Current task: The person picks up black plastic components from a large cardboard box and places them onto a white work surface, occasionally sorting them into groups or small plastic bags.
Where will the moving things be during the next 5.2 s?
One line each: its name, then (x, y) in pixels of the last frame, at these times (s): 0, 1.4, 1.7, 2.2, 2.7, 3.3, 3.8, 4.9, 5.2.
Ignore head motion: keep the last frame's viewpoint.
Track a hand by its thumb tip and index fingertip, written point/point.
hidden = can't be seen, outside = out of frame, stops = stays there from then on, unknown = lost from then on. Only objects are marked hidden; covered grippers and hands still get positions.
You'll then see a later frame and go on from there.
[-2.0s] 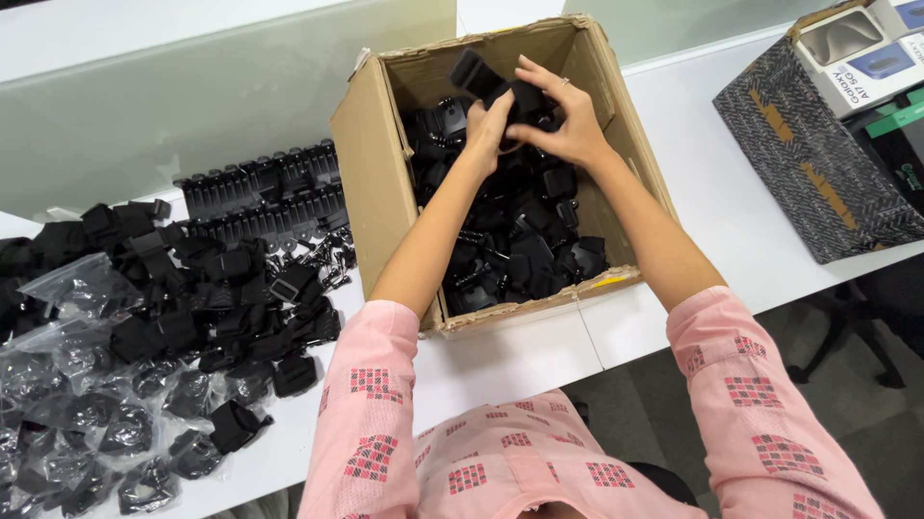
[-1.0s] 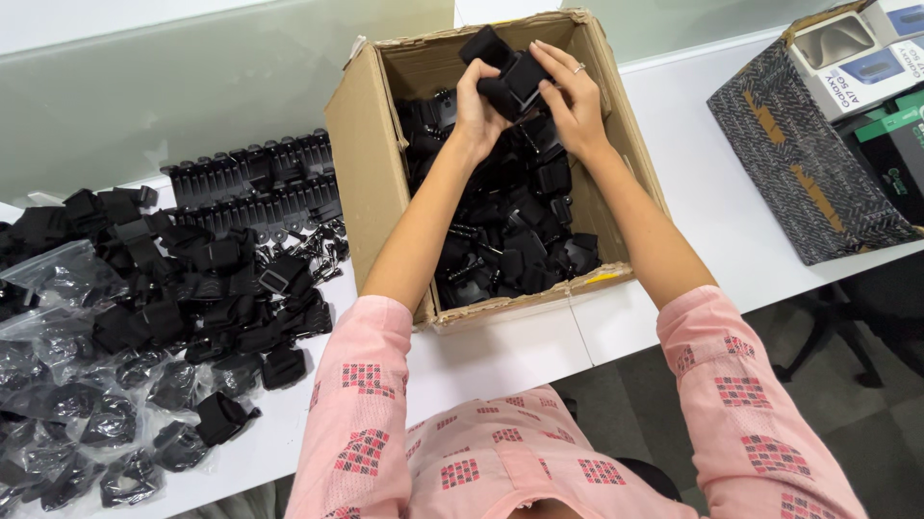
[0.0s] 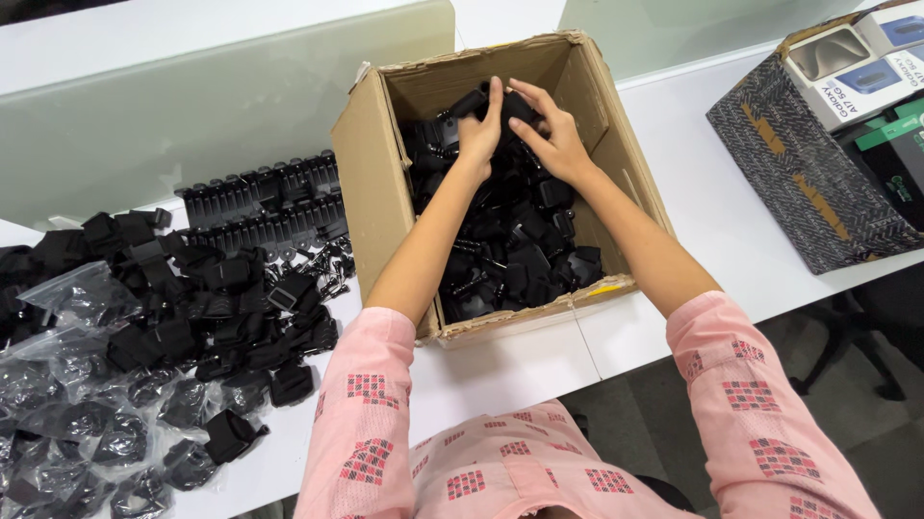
black strap with plastic mount: (510, 110) (520, 104) (522, 101) (515, 78) (221, 222) (219, 330) (247, 330) (296, 299) (296, 299)
left hand: (497, 82)/(501, 96) (527, 96)/(518, 78) (532, 94)/(517, 74) (523, 92)/(510, 80) (230, 215)/(217, 203) (219, 332)/(204, 328) (267, 332)/(233, 332) unknown
right hand: (510, 125)/(511, 86) (544, 98)/(534, 76) (547, 98)/(538, 72) (544, 95)/(540, 65) (263, 196)/(275, 185) (245, 325)/(225, 308) (279, 330)/(249, 321) (567, 122)/(564, 117) (578, 125)/(568, 113)

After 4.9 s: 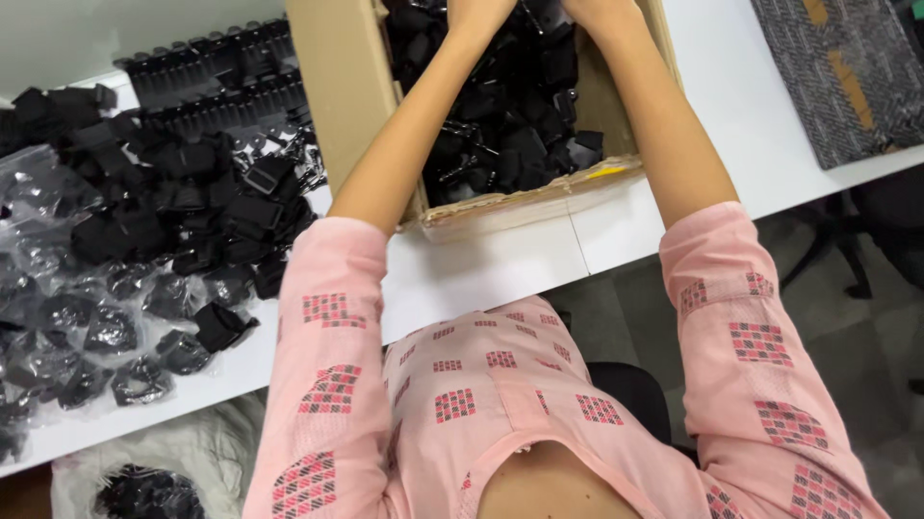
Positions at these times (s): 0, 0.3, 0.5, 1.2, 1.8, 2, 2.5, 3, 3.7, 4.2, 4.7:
black strap with plastic mount: hidden hidden hidden hidden (549, 1) outside outside outside outside outside outside
right hand: (569, 10)/(565, 3) (581, 14)/outside (569, 26)/outside (540, 51)/(519, 32) outside outside outside outside outside outside outside

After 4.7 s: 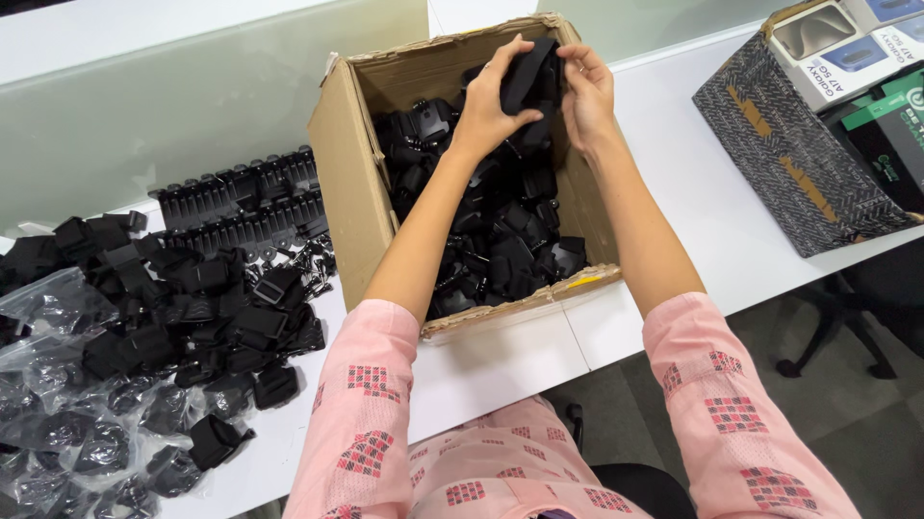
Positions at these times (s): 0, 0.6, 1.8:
black strap with plastic mount: (531, 84) (512, 81) (502, 86)
left hand: (545, 119)/(525, 40) (527, 83)/(491, 48) (502, 82)/(483, 64)
right hand: (568, 60)/(563, 54) (569, 70)/(535, 43) (523, 78)/(517, 60)

